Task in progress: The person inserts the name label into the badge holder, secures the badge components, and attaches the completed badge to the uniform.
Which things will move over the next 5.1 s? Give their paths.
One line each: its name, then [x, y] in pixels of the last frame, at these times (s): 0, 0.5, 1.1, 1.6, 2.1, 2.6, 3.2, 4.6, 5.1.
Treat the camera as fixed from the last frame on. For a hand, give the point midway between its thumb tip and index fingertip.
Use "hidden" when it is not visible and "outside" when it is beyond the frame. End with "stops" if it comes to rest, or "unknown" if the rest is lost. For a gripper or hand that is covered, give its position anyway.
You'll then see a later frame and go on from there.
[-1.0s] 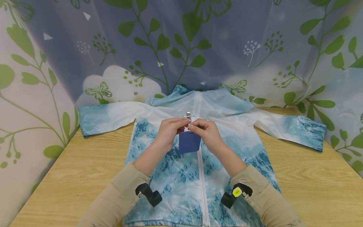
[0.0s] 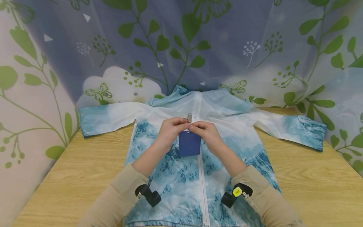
right hand: [188, 127] [193, 122] [191, 126] [189, 127] [190, 127] [189, 132] [189, 132] [193, 128] [193, 126]

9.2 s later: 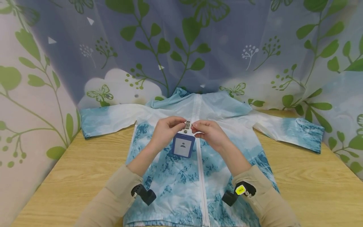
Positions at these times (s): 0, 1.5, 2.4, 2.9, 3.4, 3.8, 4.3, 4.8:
blue badge holder with metal clip: [183, 144] [205, 131] [207, 138] [208, 138] [206, 137] [206, 143] stops
left hand: [185, 122] [203, 108] [206, 114] [206, 114] [206, 113] [204, 118] [203, 121] [205, 122]
right hand: [192, 125] [210, 110] [220, 116] [217, 119] [217, 121] [217, 124] [217, 123] [217, 121]

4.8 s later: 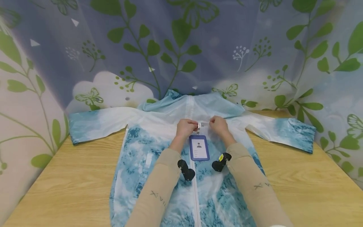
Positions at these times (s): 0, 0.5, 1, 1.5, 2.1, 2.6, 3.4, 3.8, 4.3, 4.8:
left hand: [197, 124] [198, 124] [199, 124] [202, 123] [203, 124] stops

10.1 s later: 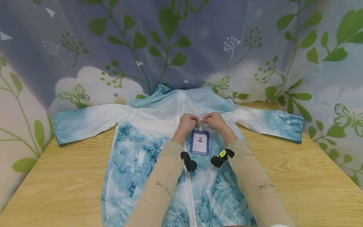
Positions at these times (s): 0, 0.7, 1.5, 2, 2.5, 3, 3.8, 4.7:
left hand: [197, 121] [197, 122] [197, 123] [198, 124] [198, 123] [198, 122] [197, 120] [182, 116]
right hand: [202, 120] [204, 122] [204, 122] [202, 120] [202, 121] [201, 120] [202, 119] [209, 114]

